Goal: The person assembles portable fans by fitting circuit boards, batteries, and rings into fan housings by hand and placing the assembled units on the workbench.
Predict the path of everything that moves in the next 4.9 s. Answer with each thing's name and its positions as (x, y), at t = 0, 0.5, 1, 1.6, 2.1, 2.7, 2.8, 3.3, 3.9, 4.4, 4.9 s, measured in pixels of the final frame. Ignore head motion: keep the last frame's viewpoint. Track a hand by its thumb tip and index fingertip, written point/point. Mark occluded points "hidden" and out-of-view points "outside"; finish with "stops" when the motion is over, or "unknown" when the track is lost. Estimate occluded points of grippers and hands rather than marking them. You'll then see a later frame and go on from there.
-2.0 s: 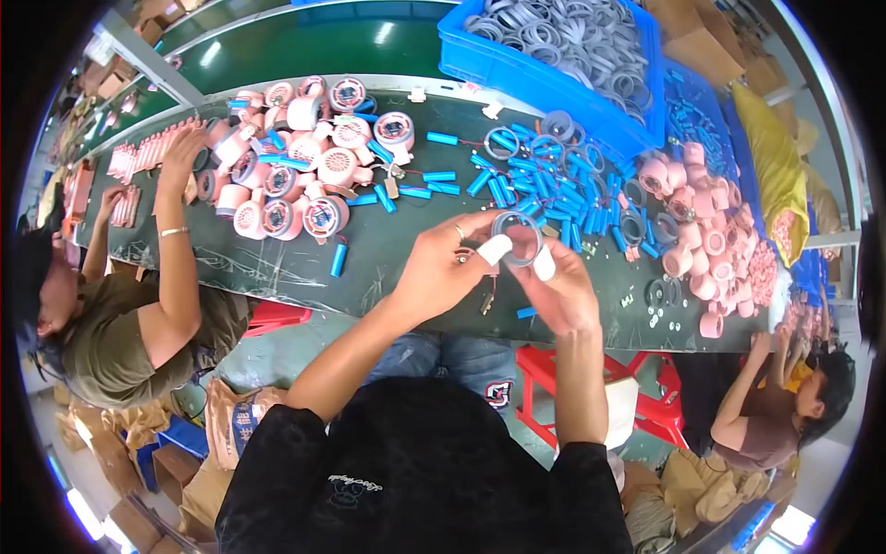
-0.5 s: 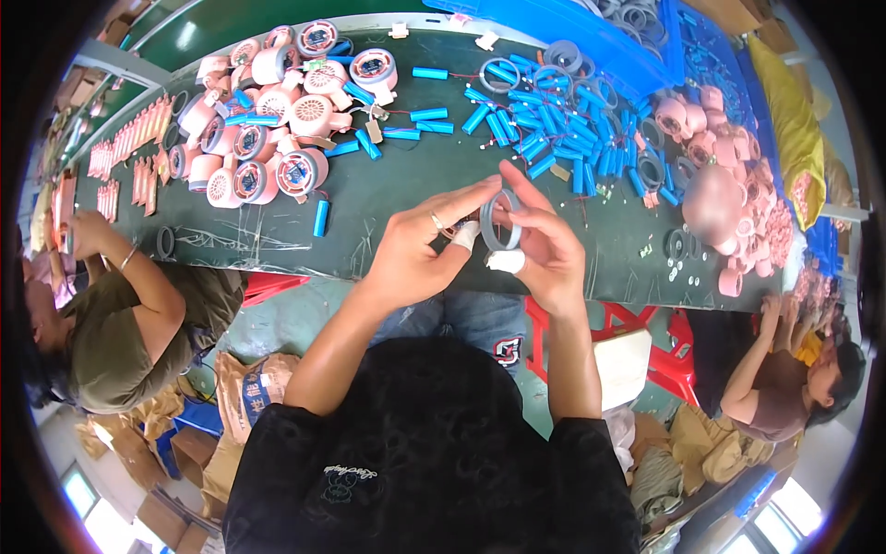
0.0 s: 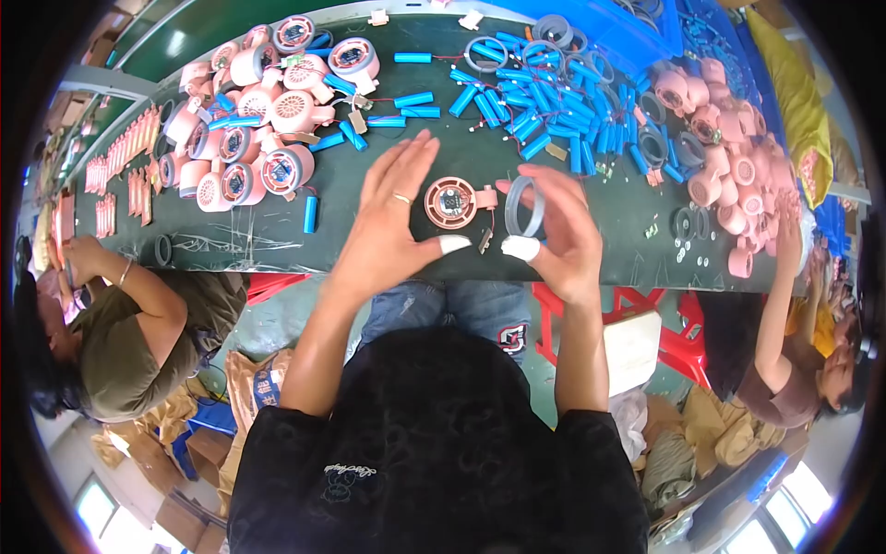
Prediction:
grey plastic ring: (523, 209) (477, 192) (474, 196) (454, 199) (460, 194) (458, 188) (456, 169) (270, 220) (180, 215) (167, 201) (167, 201)
pink fan housing with circuit board: (451, 202) (458, 195) (458, 196) (454, 199) (460, 194) (458, 193) (458, 185) (274, 222) (180, 215) (173, 201) (173, 201)
pink fan housing with circuit board: hidden hidden hidden hidden hidden hidden hidden hidden (672, 89) (776, 127) (469, 220)
left hand: (455, 233)/(448, 144) (460, 231)/(456, 167) (462, 229)/(454, 169) (445, 232)/(449, 157) (449, 209)/(457, 167) (448, 183)/(455, 161) (462, 200)/(456, 151) (297, 236)/(253, 198) (200, 207)/(171, 208) (259, 208)/(229, 180) (489, 237)/(483, 182)
right hand: (508, 245)/(529, 178) (481, 228)/(477, 158) (481, 228)/(476, 162) (482, 214)/(461, 171) (486, 196)/(486, 171) (474, 160)/(476, 170) (484, 154)/(483, 168) (648, 165)/(650, 141) (694, 100)/(681, 73) (790, 140)/(777, 115) (540, 221)/(530, 176)

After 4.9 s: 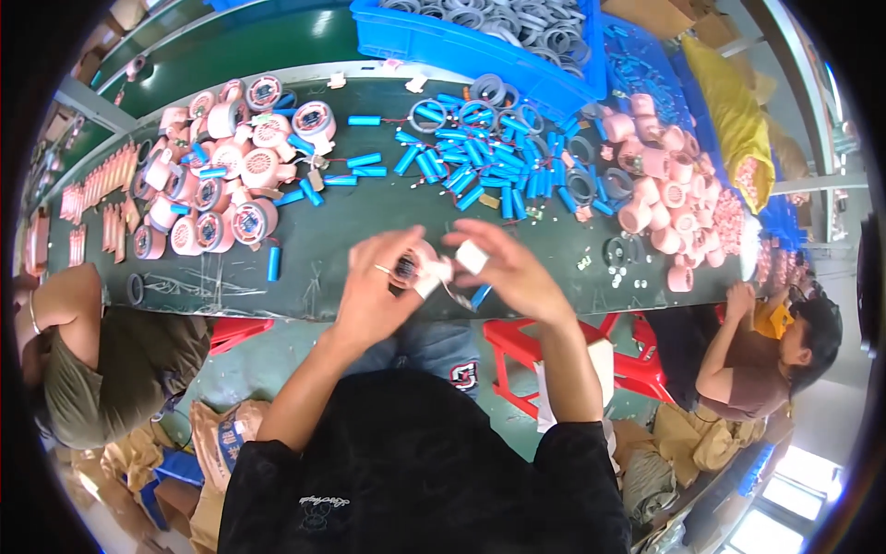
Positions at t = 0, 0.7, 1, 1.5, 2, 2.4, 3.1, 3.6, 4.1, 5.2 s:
grey plastic ring: (144, 241) (144, 241) hidden hidden hidden hidden hidden hidden hidden (343, 186)
pink fan housing with circuit board: (150, 241) (150, 241) (150, 241) (150, 241) (150, 241) (150, 241) (150, 241) (150, 241) (150, 241) (342, 186)
pink fan housing with circuit board: (411, 267) (382, 266) (373, 266) (384, 272) (389, 265) (387, 272) (393, 286) (393, 289) (393, 289) (493, 263)
blue battery with wire: (480, 294) (478, 294) (477, 295) (461, 276) (461, 282) (462, 276) (460, 274) (457, 272) (455, 270) (557, 293)
left hand: (430, 282)/(421, 233) (406, 237)/(406, 207) (404, 223)/(417, 212) (428, 233)/(432, 222) (430, 236)/(442, 230) (432, 239)/(442, 227) (421, 230)/(429, 224) (422, 239)/(431, 232) (423, 239)/(434, 229) (319, 149)/(350, 150)
right hand: (474, 264)/(464, 225) (464, 282)/(482, 256) (477, 268)/(476, 258) (461, 241)/(455, 235) (462, 237)/(447, 237) (457, 242)/(450, 233) (447, 242)/(444, 232) (446, 246)/(444, 235) (445, 241)/(443, 232) (560, 264)/(555, 256)

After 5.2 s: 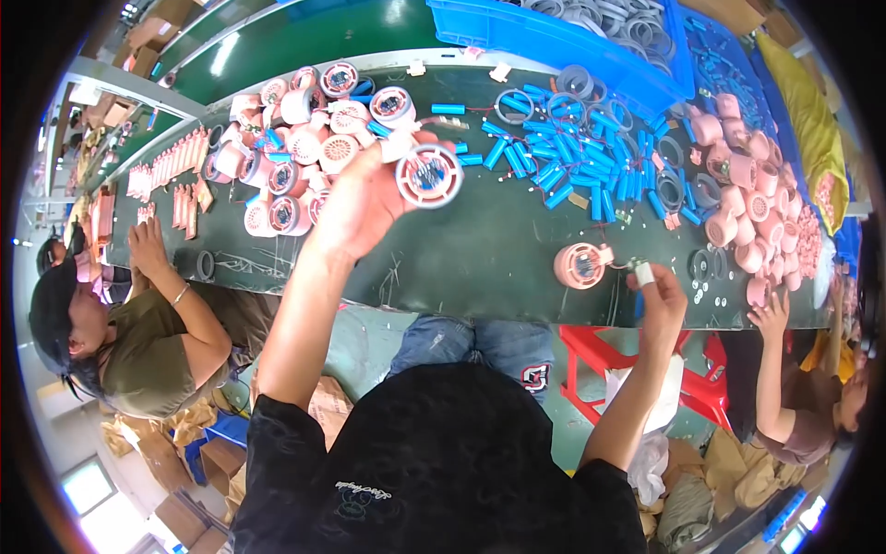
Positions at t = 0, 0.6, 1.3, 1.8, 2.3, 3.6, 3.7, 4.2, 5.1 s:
grey plastic ring: (429, 176) (478, 264) (464, 262) (459, 264) (459, 264) (459, 264) (459, 264) (454, 266) (462, 274)
pink fan housing with circuit board: (428, 175) (478, 262) (465, 262) (459, 264) (459, 264) (459, 264) (459, 264) (454, 266) (462, 273)
pink fan housing with circuit board: (580, 266) (609, 260) stops
blue battery with wire: (640, 303) (662, 290) stops
blue battery with wire: (447, 109) (447, 109) (449, 108) (552, 96) (527, 189) (516, 277) (522, 275) (532, 281) (502, 264)
left hand: (403, 137)/(437, 139) (480, 220)/(485, 216) (473, 227)/(467, 223) (489, 183)/(491, 171) (487, 203)/(498, 191) (462, 218)/(479, 186) (454, 205)/(463, 179) (463, 225)/(470, 207) (469, 222)/(485, 212)
right hand: (645, 273)/(642, 264) (565, 279)/(569, 238) (480, 114)/(464, 95) (565, 116)/(558, 92) (547, 221)/(585, 164) (503, 246)/(500, 227) (513, 241)/(510, 226) (527, 238)/(520, 231) (500, 221)/(492, 216)

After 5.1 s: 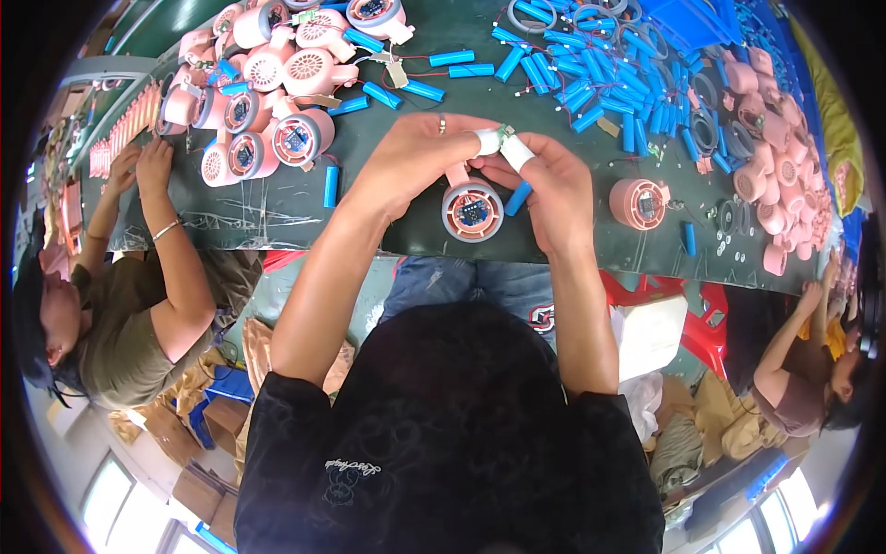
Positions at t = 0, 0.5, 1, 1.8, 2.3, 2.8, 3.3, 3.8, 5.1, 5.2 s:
grey plastic ring: (472, 212) (471, 212) (470, 213) (280, 246) (200, 209) (181, 166) stops
pink fan housing with circuit board: (472, 211) (471, 211) (470, 211) (289, 240) (204, 209) (184, 165) stops
pink fan housing with circuit board: (638, 202) (638, 202) (638, 202) (638, 202) (635, 202) (610, 197) (601, 175) (610, 185) (214, 204) (208, 225)
blue battery with wire: (689, 238) (689, 238) (689, 238) (689, 238) (689, 238) (685, 245) (678, 240) (678, 241) (315, 191) (308, 208)
blue battery with wire: (518, 198) (517, 200) (516, 200) (378, 189) (259, 192) (197, 199) stops
grey plastic ring: hidden hidden hidden hidden hidden (544, 262) (511, 272) (485, 279) (469, 296) (469, 296)
left hand: (478, 147)/(496, 135) (481, 141)/(490, 137) (470, 155)/(487, 137) (340, 246)/(278, 176) (223, 200)/(184, 195) (240, 175)/(207, 159) (502, 307)/(543, 293) (482, 301)/(497, 254) (183, 206)/(206, 172) (181, 223)/(203, 190)
right hand: (515, 146)/(504, 139) (516, 149)/(502, 143) (512, 147)/(501, 141) (517, 209)/(506, 170) (650, 227)/(659, 197) (596, 218)/(634, 175) (578, 190)/(626, 156) (583, 197)/(635, 166) (544, 259)/(526, 232) (539, 297)/(516, 277)

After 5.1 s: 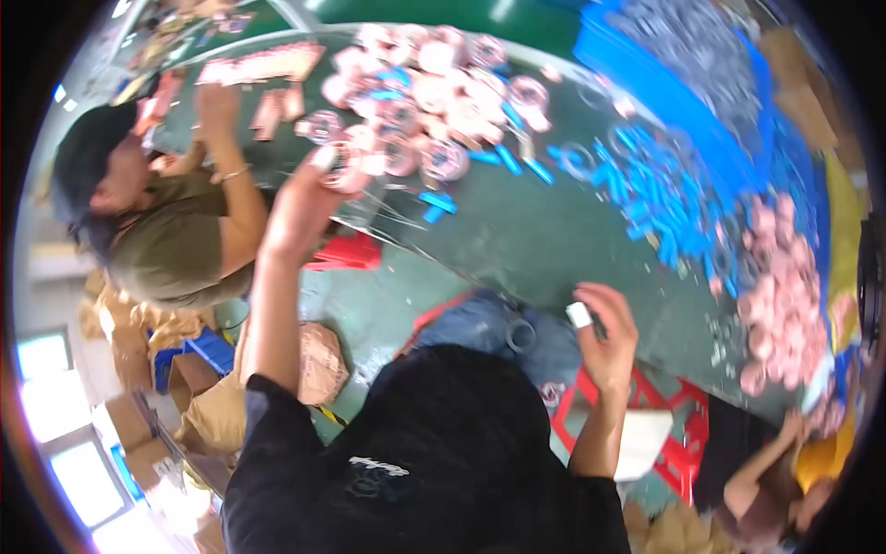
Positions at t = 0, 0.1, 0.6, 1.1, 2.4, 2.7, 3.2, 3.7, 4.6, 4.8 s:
pink fan housing with circuit board: (345, 168) (334, 180) (543, 233) (605, 218) (605, 218) (605, 218) (605, 218) (598, 232) (590, 246) (590, 246)
blue battery with wire: (439, 202) (429, 211) (482, 262) hidden (584, 297) stops
grey plastic ring: (521, 335) (521, 335) (532, 346) (629, 304) (613, 284) (620, 281) (655, 277) (635, 254) (617, 252) (614, 253)
left hand: (325, 151)/(352, 140) (320, 161)/(344, 151) (540, 229)/(552, 198) (601, 272)/(614, 250) (582, 275)/(611, 256) (581, 306)/(619, 252) (586, 273)/(606, 196) (590, 269)/(589, 209) (577, 270)/(596, 220) (577, 269)/(597, 221)
right hand: (583, 323)/(578, 296) (567, 357)/(555, 334) (554, 345)/(549, 330) (634, 316)/(648, 302) (596, 323)/(618, 305) (601, 320)/(621, 306) (636, 304)/(671, 257) (612, 270)/(643, 232) (596, 277)/(627, 229) (595, 279)/(624, 231)

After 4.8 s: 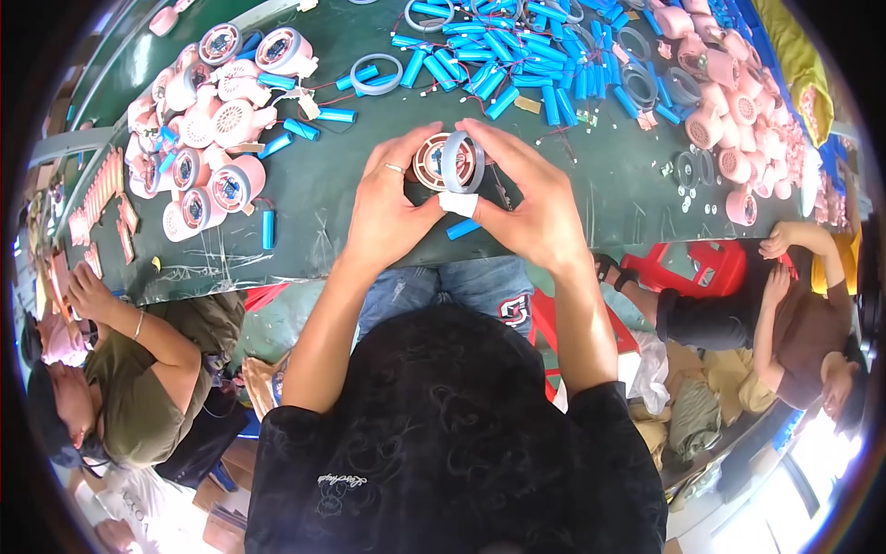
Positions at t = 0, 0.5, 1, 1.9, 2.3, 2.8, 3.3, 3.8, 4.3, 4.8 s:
pink fan housing with circuit board: (443, 162) (444, 163) (445, 162) (452, 158) (454, 160) (453, 157) (453, 158) (462, 142) (435, 153) (442, 174)
blue battery with wire: (464, 227) (464, 227) (464, 227) (464, 227) (464, 227) (464, 227) (464, 227) (464, 227) (445, 241) (429, 273)
grey plastic ring: (464, 163) (460, 161) (457, 159) (455, 156) (456, 159) (456, 156) (455, 157) (468, 133) (460, 143) hidden
left hand: (449, 192)/(439, 127) (450, 193)/(438, 127) (453, 193)/(441, 132) (445, 177)/(430, 119) (450, 173)/(440, 115) (439, 180)/(436, 142) (433, 177)/(440, 138) (475, 179)/(450, 117) (417, 150)/(410, 118) (430, 170)/(424, 131)

